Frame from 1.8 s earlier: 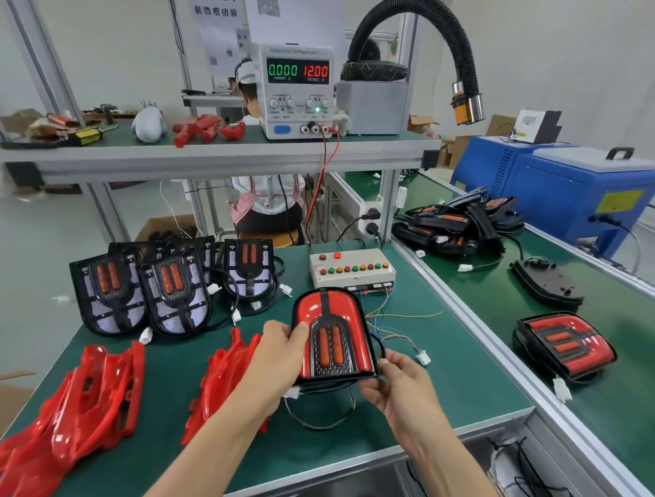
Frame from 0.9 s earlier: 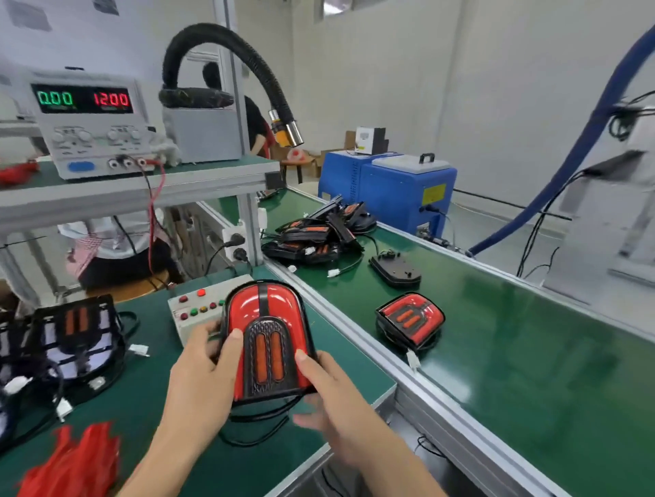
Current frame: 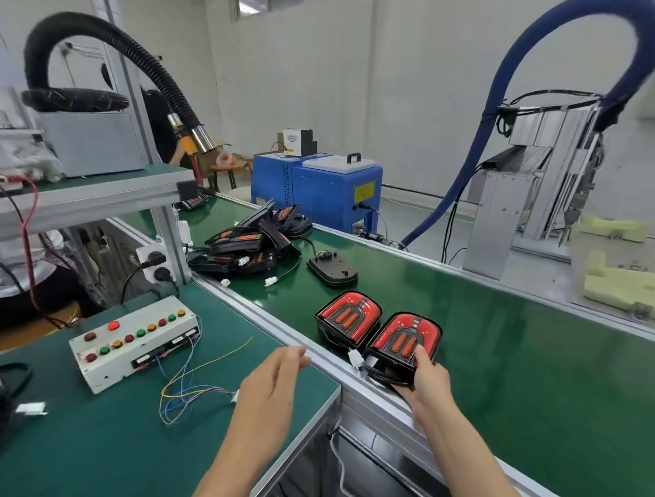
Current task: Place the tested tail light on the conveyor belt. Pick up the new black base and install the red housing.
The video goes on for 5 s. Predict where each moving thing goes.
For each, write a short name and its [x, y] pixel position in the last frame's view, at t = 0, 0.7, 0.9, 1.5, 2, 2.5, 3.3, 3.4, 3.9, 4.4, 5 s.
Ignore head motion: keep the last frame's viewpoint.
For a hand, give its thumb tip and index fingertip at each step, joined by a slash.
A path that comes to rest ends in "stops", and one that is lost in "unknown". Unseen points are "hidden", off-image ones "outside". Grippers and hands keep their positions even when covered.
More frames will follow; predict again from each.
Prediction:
red and black assembled tail light: [403, 348] [392, 350] [389, 350] [327, 378] hidden hidden hidden hidden hidden hidden hidden
black tail light base with cable: outside outside outside outside outside outside outside outside outside outside [134, 484]
left hand: [291, 350]/[312, 347] [242, 360]/[275, 355] [214, 364]/[248, 360] [48, 441]/[67, 448] outside outside outside outside outside outside [49, 453]/[89, 490]
right hand: [413, 348]/[417, 360] [407, 339]/[424, 372] [407, 333]/[442, 355] [132, 417]/[124, 421] outside outside outside outside outside [27, 405]/[15, 406] outside

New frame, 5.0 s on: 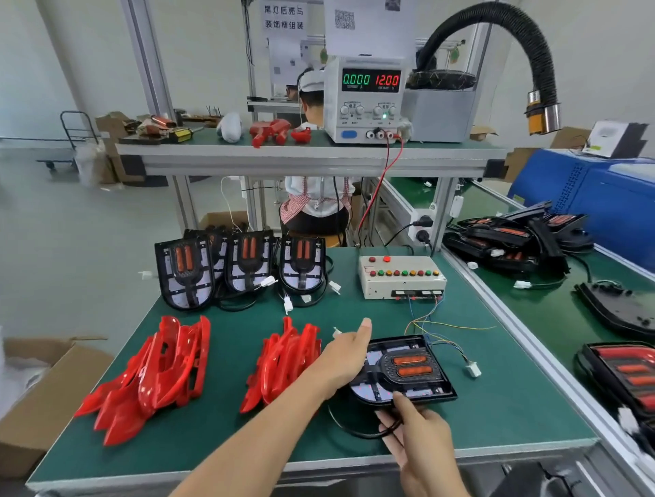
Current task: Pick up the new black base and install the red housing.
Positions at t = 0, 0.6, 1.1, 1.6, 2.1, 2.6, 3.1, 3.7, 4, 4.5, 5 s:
black tail light base with cable: [400, 371] [385, 362] [386, 367] [387, 368] [388, 367] [388, 367] [386, 366] [391, 361] stops
curved red housing piece: hidden hidden [308, 362] [305, 348] [395, 330] [385, 370] [381, 389] [384, 379] stops
left hand: [367, 317]/[374, 354] [319, 308]/[319, 309] [310, 331]/[294, 339] [322, 308]/[302, 310] [409, 339]/[401, 321] [367, 333]/[359, 339] [350, 379]/[335, 389] [363, 362]/[347, 368] [364, 361]/[350, 349] [366, 356]/[359, 342] [380, 358]/[361, 346]
right hand: [391, 394]/[391, 401] [378, 383]/[387, 411] [386, 397]/[391, 423] [389, 401]/[393, 426] [410, 342]/[412, 319] [424, 374]/[422, 369] [424, 395]/[417, 381] [433, 394]/[424, 379] [430, 395]/[423, 377] [428, 395]/[423, 379] [424, 397]/[422, 381]

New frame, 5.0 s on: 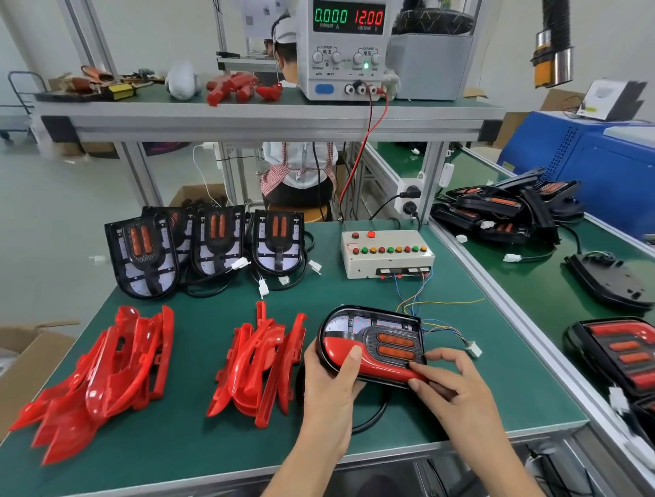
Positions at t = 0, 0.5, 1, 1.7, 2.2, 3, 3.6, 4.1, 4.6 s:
left hand: [362, 350]/[342, 334] [372, 354]/[341, 333] [384, 360]/[341, 333] [377, 363]/[340, 336] [374, 356]/[340, 328] [374, 365]/[338, 328] [369, 349]/[335, 328] [351, 345]/[356, 335] [347, 349]/[353, 333]
right hand: [410, 387]/[407, 371] [411, 385]/[410, 371] [418, 382]/[411, 369] [419, 382]/[414, 373] [422, 358]/[408, 346] [412, 362]/[399, 349] [410, 361]/[400, 349] [415, 360]/[404, 351] [414, 363]/[405, 350]

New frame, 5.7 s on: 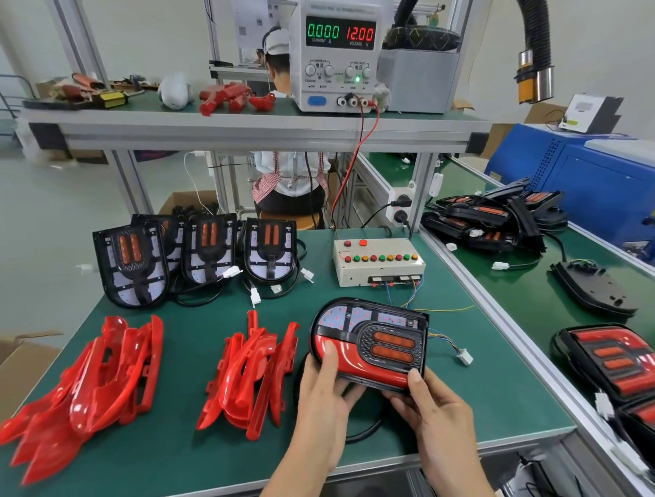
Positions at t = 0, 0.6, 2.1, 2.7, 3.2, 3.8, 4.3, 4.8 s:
black tail light base with cable: [370, 344] [369, 347] [374, 357] [372, 376] [370, 378] [359, 379] [359, 376] [355, 375]
curved red housing piece: [358, 366] [356, 370] [357, 376] [345, 391] [343, 392] [329, 381] [329, 378] [322, 371]
curved red housing piece: [152, 362] [152, 362] [152, 362] [152, 362] [152, 362] [152, 362] [157, 357] [228, 280]
left hand: [336, 344]/[342, 335] [326, 335]/[338, 333] [319, 338]/[331, 341] [340, 319]/[334, 337] [340, 312]/[322, 321] [174, 339]/[165, 310] [162, 334]/[168, 310] [221, 264]/[209, 233]
right hand: [411, 374]/[402, 358] [406, 376]/[402, 359] [406, 401]/[410, 377] [374, 428]/[369, 436] unknown

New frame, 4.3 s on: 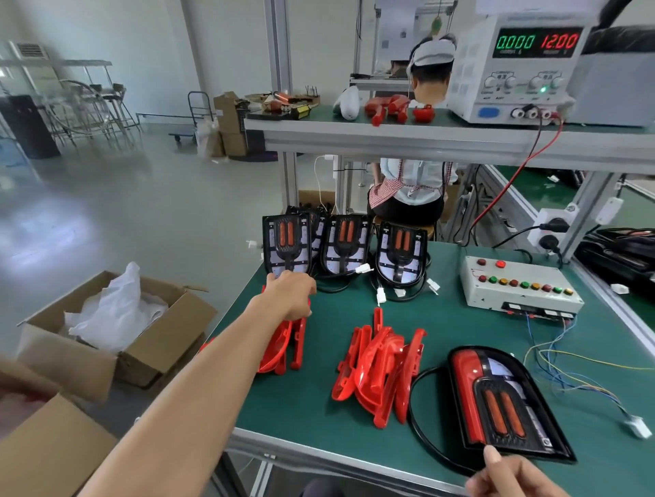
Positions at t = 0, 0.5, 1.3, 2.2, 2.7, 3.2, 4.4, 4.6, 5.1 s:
curved red housing piece: [468, 395] [470, 385] [480, 397] [482, 405] [486, 407] [487, 404] [481, 397] stops
curved red housing piece: [301, 328] [382, 276] [525, 362] [531, 385] [536, 388] [538, 389] [531, 383] stops
left hand: [305, 310]/[311, 291] [374, 259]/[365, 231] [489, 309]/[474, 340] [501, 320]/[492, 349] [514, 319]/[486, 347] [521, 335]/[500, 337] [497, 333]/[487, 345] [496, 333]/[485, 338] [495, 338]/[485, 336]
right hand: [476, 462]/outside [466, 410]/[460, 425] [534, 391]/[540, 423] [538, 421]/[535, 415] [539, 430]/[546, 415] [546, 440]/[559, 406] [563, 420]/[543, 394] [562, 419]/[546, 393] [560, 422]/[544, 399]

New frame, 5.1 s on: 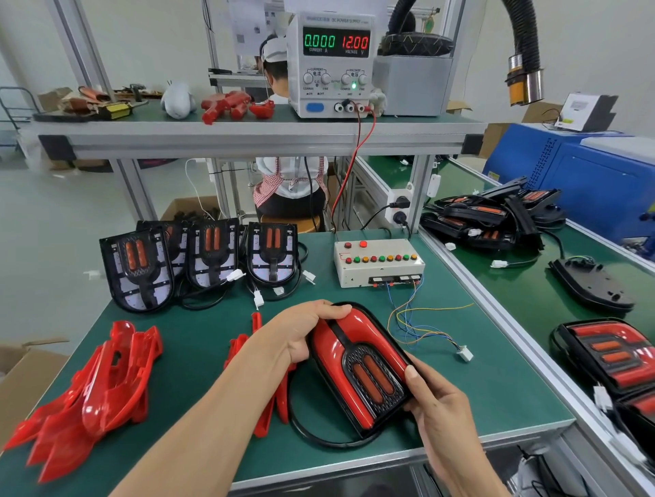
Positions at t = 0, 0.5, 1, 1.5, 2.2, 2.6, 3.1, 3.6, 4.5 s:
black tail light base with cable: [361, 367] [359, 364] [364, 366] [364, 367] [371, 364] [373, 364] [372, 363] [376, 367] [370, 361]
curved red housing piece: [383, 346] [381, 342] [385, 345] [385, 345] [392, 348] [395, 350] [393, 349] [396, 352] [391, 338]
left hand: [352, 316]/[344, 315] [350, 311]/[342, 312] [340, 316]/[349, 318] [348, 304]/[351, 312] [360, 306]/[363, 304] [364, 305]/[367, 303] [364, 304]/[364, 302] [364, 304]/[366, 305] [351, 307]/[356, 306]
right hand: [406, 373]/[395, 356] [401, 365]/[388, 356] [410, 364]/[393, 362] [405, 371]/[390, 364] [357, 303]/[349, 303] [365, 308]/[353, 303] [362, 304]/[353, 300] [366, 301]/[356, 302] [401, 362]/[390, 347]

